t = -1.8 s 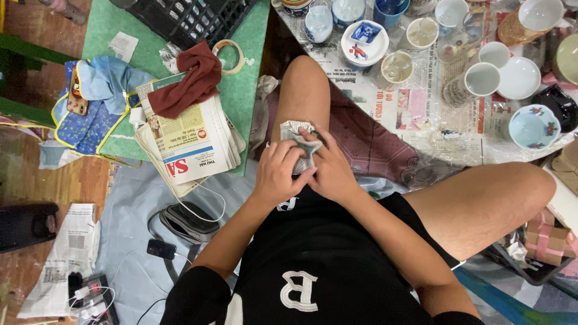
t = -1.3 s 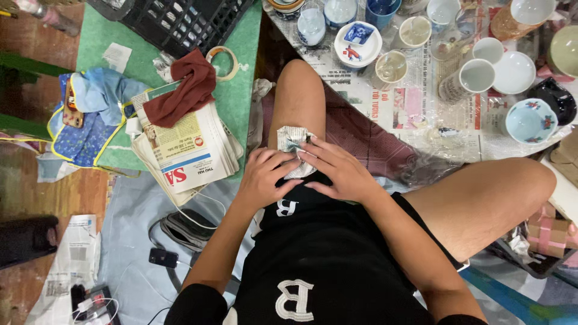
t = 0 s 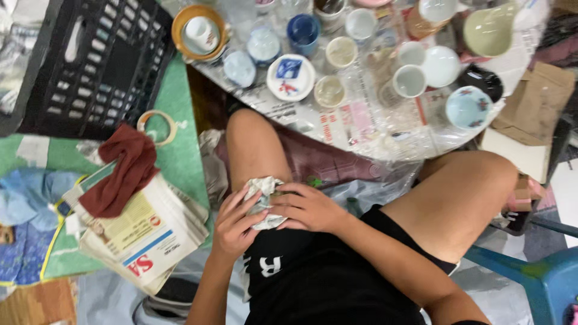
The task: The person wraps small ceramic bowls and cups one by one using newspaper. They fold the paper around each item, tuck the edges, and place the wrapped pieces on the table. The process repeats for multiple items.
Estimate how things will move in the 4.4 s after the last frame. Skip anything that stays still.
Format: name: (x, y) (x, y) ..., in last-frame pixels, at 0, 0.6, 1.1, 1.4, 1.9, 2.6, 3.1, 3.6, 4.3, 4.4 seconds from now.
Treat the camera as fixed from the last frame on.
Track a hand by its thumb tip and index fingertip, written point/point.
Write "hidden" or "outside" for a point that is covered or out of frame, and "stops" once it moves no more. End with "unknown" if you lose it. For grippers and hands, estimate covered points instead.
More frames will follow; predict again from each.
newspaper-wrapped bowl: (265, 201) (309, 172) (403, 101) (417, 52) outside outside stops
left hand: (259, 218)/(264, 211) (306, 177)/(301, 163) (405, 93)/(408, 62) (409, 97)/(405, 57) (402, 118)/(417, 82) (404, 113)/(418, 75) (358, 141)/(372, 118) (168, 143)/(166, 132) (36, 118)/(27, 108) (35, 115)/(27, 105)
right hand: (282, 228)/(271, 209) (332, 182)/(332, 166) (426, 117)/(432, 103) (448, 58)/(452, 40) outside (448, 9)/outside (364, 138)/(416, 95) (235, 199)/(231, 146) (195, 215)/(183, 173) (194, 214)/(182, 174)

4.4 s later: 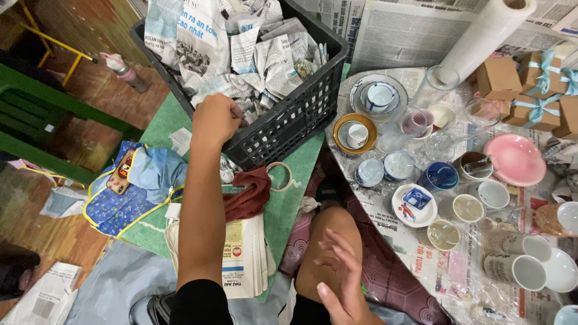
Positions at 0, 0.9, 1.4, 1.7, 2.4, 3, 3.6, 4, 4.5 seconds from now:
newspaper sheet with blue headline: hidden (388, 281) (459, 315) (477, 312) (444, 280) (457, 296) (475, 320) (469, 322) (373, 319)
left hand: (240, 123)/(240, 114) (388, 262)/(388, 256) outside/(488, 274) (455, 303)/(461, 286) (443, 257)/(440, 249) (450, 290)/(452, 273) outside/(499, 314) outside/(481, 318) (353, 271)/(350, 258)
right hand: (323, 282)/(338, 247) (375, 285)/(409, 252) (467, 314)/(468, 310) (507, 322)/(507, 317) (462, 303)/(452, 297) (471, 288)/(461, 286) (500, 324)/(463, 287) (483, 315)/(455, 291) (428, 312)/(437, 297)

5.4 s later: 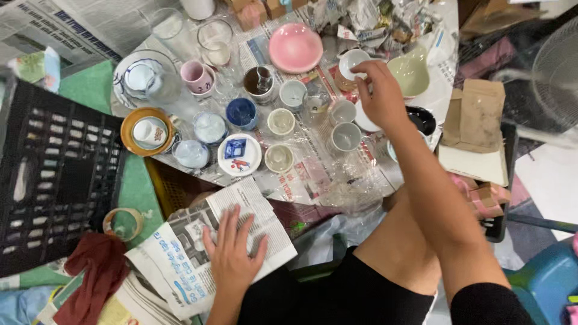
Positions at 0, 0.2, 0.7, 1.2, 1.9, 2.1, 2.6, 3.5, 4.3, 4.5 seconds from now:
newspaper sheet with blue headline: (210, 246) (210, 235) (210, 241) (208, 255) (210, 279) (212, 276) (222, 272) (204, 299) (205, 318) (210, 317)
white and orange ceramic cup: (354, 65) (351, 63) (351, 56) (259, 147) (212, 260) (216, 267) (214, 269) hidden hidden hidden
left hand: (264, 239)/(250, 219) (265, 234)/(253, 217) (260, 235)/(253, 228) (272, 289)/(261, 272) (174, 296)/(152, 292) (170, 290)/(174, 283) (206, 318)/(202, 303) (217, 309)/(194, 297) (202, 296)/(194, 277) (199, 290)/(195, 277)
right hand: (358, 82)/(355, 72) (355, 83)/(351, 64) (349, 75)/(347, 72) (270, 193)/(260, 191) (222, 296)/(207, 297) (226, 301)/(214, 301) (231, 303)/(222, 300) (223, 315)/(208, 307) outside/(208, 300) (232, 324)/(210, 293)

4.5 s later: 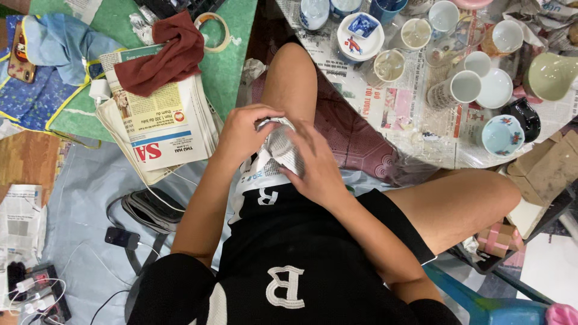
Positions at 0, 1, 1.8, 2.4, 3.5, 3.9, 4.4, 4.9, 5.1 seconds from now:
newspaper sheet with blue headline: (274, 152) (280, 141) (280, 157) (281, 143) (287, 142) (303, 153) (357, 151) (457, 98) (496, 69)
left hand: (278, 125)/(282, 112) (277, 133)/(285, 113) (250, 137)/(251, 116) (269, 148)/(263, 148) (279, 165)/(280, 152) (298, 173)/(299, 160) (370, 124)/(367, 128) (478, 69)/(486, 59) (487, 102)/(494, 67)
right hand: (284, 171)/(290, 131) (285, 167)/(285, 144) (291, 183)/(276, 130) (285, 174)/(278, 136) (280, 169)/(287, 114) (302, 176)/(313, 122) (380, 172)/(394, 148) (473, 118)/(498, 103) (517, 73)/(541, 61)

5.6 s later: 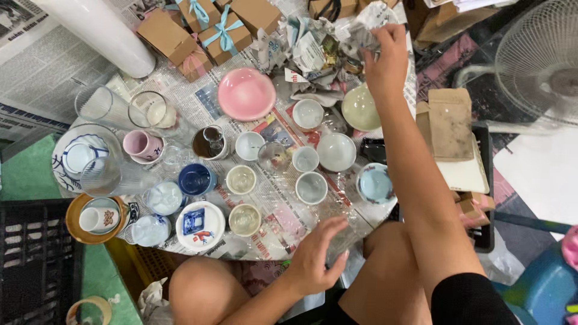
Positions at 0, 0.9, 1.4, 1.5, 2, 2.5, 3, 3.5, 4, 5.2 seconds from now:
newspaper sheet with blue headline: (368, 29) (352, 54) (359, 52) stops
newspaper sheet with black headline: hidden hidden hidden hidden hidden hidden hidden hidden outside (270, 261)
left hand: (344, 253)/(343, 221) (345, 258)/(348, 228) (347, 257)/(351, 230) (346, 257)/(351, 231) (310, 267)/(310, 242) outside outside outside outside (250, 270)/(251, 276)
right hand: (366, 52)/(371, 33) (344, 80)/(352, 59) (356, 88)/(361, 68) (360, 90)/(365, 67) (309, 220)/(296, 187) outside outside outside outside (287, 278)/(285, 269)

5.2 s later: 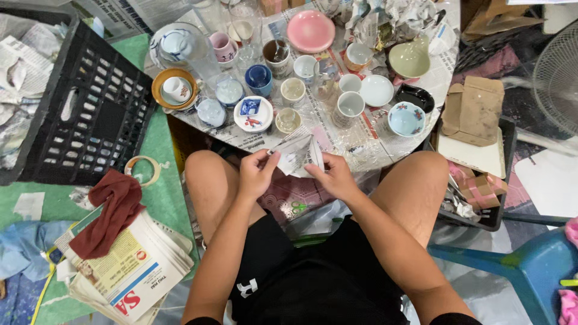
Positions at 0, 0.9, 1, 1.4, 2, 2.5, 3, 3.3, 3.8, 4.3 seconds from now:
newspaper sheet with black headline: (297, 152) (302, 134) (298, 118) (245, 179) (230, 200) (224, 177) (221, 173) (224, 176) (220, 203) (192, 211)
shallow white ceramic bowl: (376, 90) (376, 90) (376, 90) (376, 90) (376, 90) (371, 88) (365, 91) (376, 82) (306, 131) (246, 194)
left hand: (280, 154)/(277, 162) (240, 136)/(245, 142) (227, 141)/(232, 144) (188, 232)/(183, 235) (282, 203)/(259, 174) (272, 183)/(258, 155) (271, 178)/(261, 157) (269, 181)/(260, 162) (263, 207)/(252, 186) (240, 220)/(217, 198)
right hand: (308, 168)/(307, 164) (349, 145)/(343, 138) (357, 136)/(351, 129) (303, 177)/(301, 183) (288, 199)/(292, 197) (373, 86)/(374, 71) (355, 105)/(370, 68) (365, 95)/(388, 58) (294, 158)/(304, 100) (242, 222)/(232, 172)

